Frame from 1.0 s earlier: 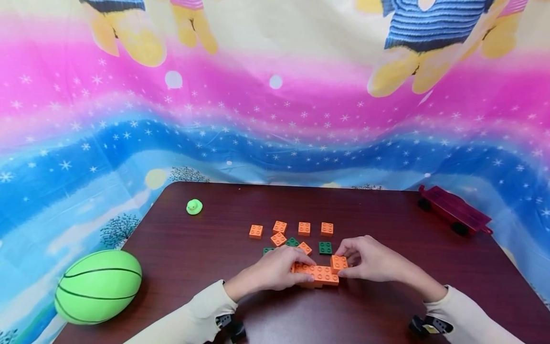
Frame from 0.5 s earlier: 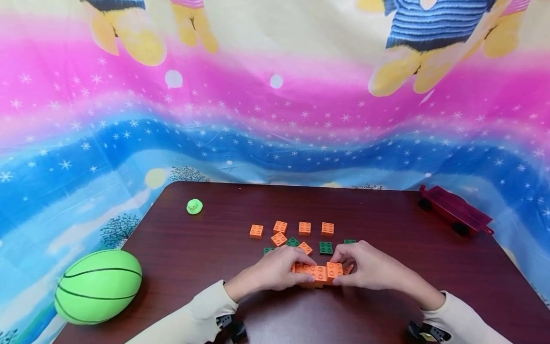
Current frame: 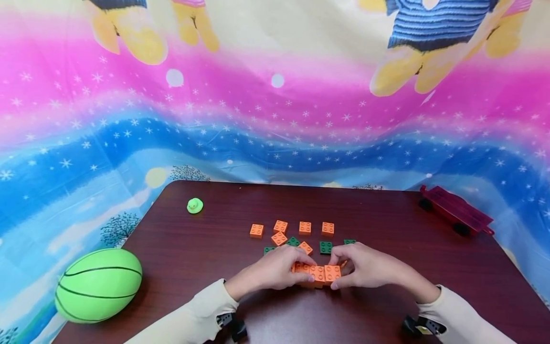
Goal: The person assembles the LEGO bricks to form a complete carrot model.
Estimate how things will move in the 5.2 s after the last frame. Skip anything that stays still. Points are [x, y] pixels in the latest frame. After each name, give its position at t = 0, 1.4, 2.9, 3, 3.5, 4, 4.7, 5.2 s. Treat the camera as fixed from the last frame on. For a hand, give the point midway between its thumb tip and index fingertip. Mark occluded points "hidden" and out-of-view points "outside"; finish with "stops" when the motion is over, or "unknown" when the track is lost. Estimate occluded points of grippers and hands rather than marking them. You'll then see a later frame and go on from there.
orange LEGO brick assembly: [315, 276] [314, 276] [314, 276] [313, 277] [312, 276] [304, 274] stops
orange square LEGO brick: [257, 230] [257, 230] [257, 230] [257, 230] [257, 230] [257, 230] [255, 230] [281, 227]
left hand: [312, 272] [312, 272] [311, 272] [311, 272] [308, 271] [280, 229] [255, 231] [281, 229]
right hand: [328, 277] [329, 277] [325, 271] [325, 271] [304, 276] stops

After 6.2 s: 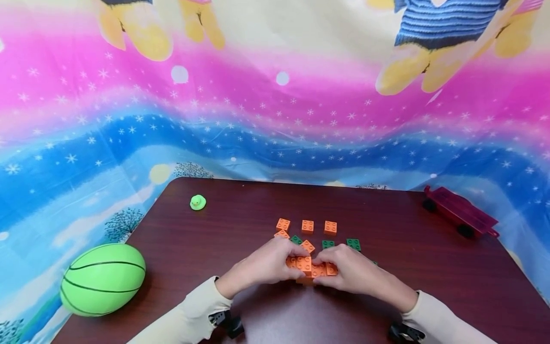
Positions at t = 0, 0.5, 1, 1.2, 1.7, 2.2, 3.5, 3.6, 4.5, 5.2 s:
orange square LEGO brick: [330, 227] [330, 227] [330, 227] [330, 227] [330, 227] [330, 227] [327, 224] [325, 229] [316, 266] [313, 265]
right hand: [307, 273] [307, 273] [306, 274] [306, 275] [305, 271] [321, 228] [326, 232] [325, 237] [315, 274] [314, 273]

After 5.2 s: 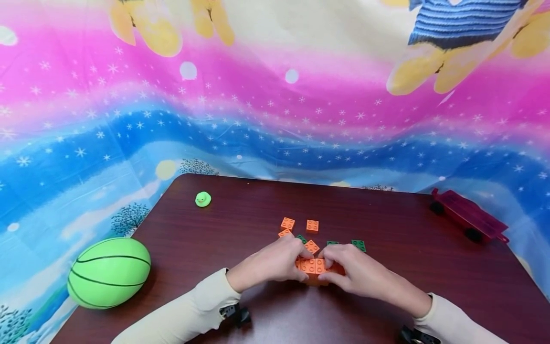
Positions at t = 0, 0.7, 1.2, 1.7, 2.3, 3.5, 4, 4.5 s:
orange square LEGO brick: [288, 224] [288, 224] [288, 224] [288, 224] [289, 224] [292, 220] [302, 248] [302, 258]
left hand: [307, 273] [307, 274] [308, 273] [308, 272] [287, 224] [291, 223] [303, 252] [302, 262]

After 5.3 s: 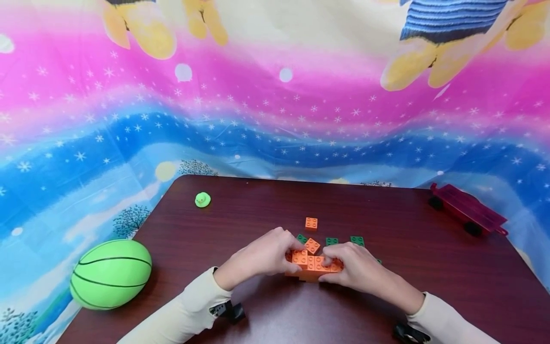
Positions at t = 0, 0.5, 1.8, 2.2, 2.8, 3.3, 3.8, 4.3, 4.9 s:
right hand: [320, 274] [320, 274] [319, 274] [319, 274] [319, 276] [319, 275] [317, 266] [301, 226] [305, 233]

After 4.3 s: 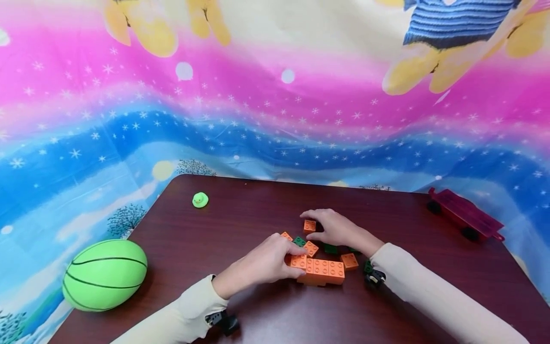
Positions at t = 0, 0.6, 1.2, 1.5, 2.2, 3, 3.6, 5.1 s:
orange square LEGO brick: [309, 226] [314, 232] [319, 261] [315, 262] stops
right hand: [300, 228] [304, 236] [311, 262] [306, 263] [302, 264] [304, 269] stops

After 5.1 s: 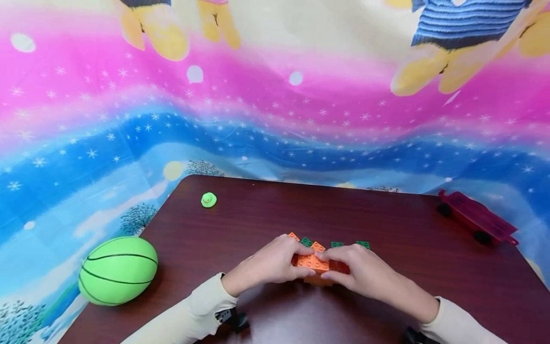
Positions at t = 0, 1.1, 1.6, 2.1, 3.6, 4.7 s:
orange square LEGO brick: hidden [356, 265] [360, 254] [344, 254] [336, 264] [336, 264]
right hand: [314, 268] [348, 270] [350, 259] [333, 256] [323, 266] [323, 267]

